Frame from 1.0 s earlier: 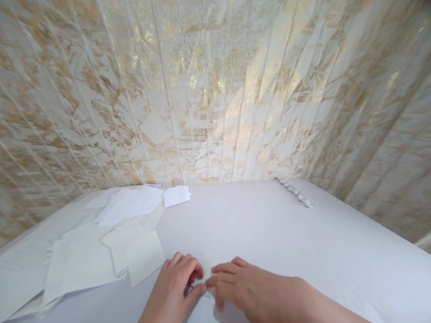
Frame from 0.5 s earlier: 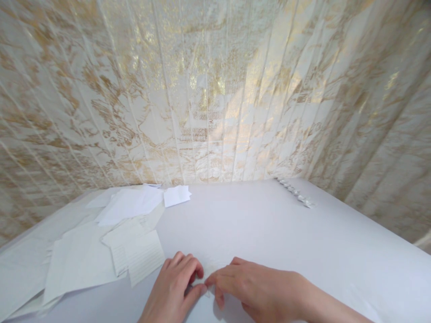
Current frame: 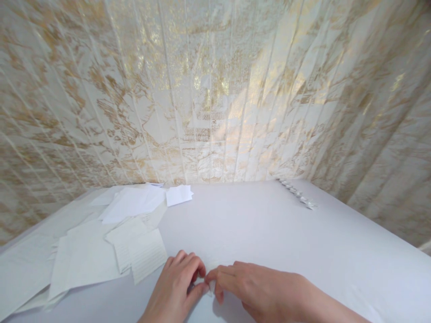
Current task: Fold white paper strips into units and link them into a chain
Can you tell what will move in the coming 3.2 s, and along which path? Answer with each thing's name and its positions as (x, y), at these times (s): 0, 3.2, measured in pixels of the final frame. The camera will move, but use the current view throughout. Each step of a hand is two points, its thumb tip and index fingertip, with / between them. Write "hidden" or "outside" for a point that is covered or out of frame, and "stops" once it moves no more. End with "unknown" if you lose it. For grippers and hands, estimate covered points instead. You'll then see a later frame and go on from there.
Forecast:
left hand: (203, 282)/(204, 284) (200, 299)/(204, 284)
right hand: (249, 309)/(216, 314) (216, 289)/(205, 286)

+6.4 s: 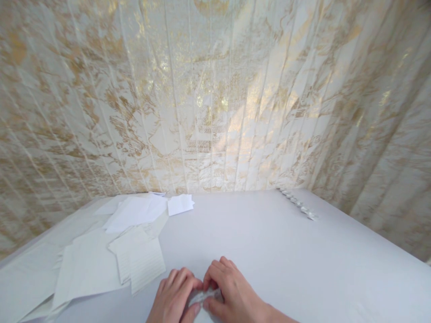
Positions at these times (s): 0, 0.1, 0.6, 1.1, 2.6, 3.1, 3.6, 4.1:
small folded white paper: (204, 301) (204, 301) (208, 298) (205, 287) (205, 282) (207, 284) (209, 290) (206, 295)
left hand: (199, 302)/(202, 296) (196, 305)/(202, 295) (185, 313)/(197, 291) (194, 302)/(199, 282) (195, 289)/(198, 291) (198, 290)/(202, 288) (202, 299)/(207, 297) (198, 287)/(203, 296)
right hand: (208, 303)/(205, 293) (208, 305)/(205, 291) (223, 290)/(213, 281) (216, 287)/(213, 291) (215, 278)/(216, 283) (212, 286)/(213, 276) (222, 286)/(211, 284) (212, 288)/(208, 293)

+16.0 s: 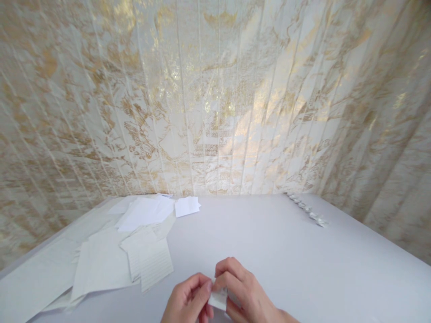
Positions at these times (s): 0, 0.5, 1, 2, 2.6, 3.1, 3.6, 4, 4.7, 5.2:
small folded white paper: (218, 297) (214, 287) (214, 286) (215, 295) (212, 281) (216, 288) (214, 286) (213, 289) (212, 295) (218, 293)
right hand: (226, 295)/(213, 297) (216, 286)/(223, 295) (214, 288)/(221, 284) (217, 289)/(216, 283) (215, 290)/(214, 282) (214, 291)/(213, 283) (219, 284)/(207, 286) (214, 287)/(213, 284) (212, 291)/(221, 300) (213, 283)/(222, 292)

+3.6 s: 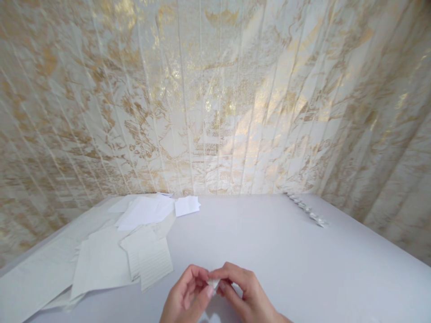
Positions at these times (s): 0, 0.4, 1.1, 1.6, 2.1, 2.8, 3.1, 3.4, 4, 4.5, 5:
small folded white paper: (213, 285) (213, 289) (211, 294) (217, 292) (214, 282) (215, 290) (214, 294) (214, 282) (211, 282) (214, 290) (214, 290)
left hand: (210, 284)/(207, 284) (217, 291)/(207, 284) unknown
right hand: (218, 284)/(206, 286) (214, 287)/(212, 283) (212, 291)/(220, 299) (213, 283)/(221, 291) (218, 289)/(215, 281) (213, 285)/(219, 283) (212, 289)/(222, 285) (213, 284)/(219, 281) (222, 291)/(212, 293) (214, 302)/(219, 304) (214, 291)/(221, 288)

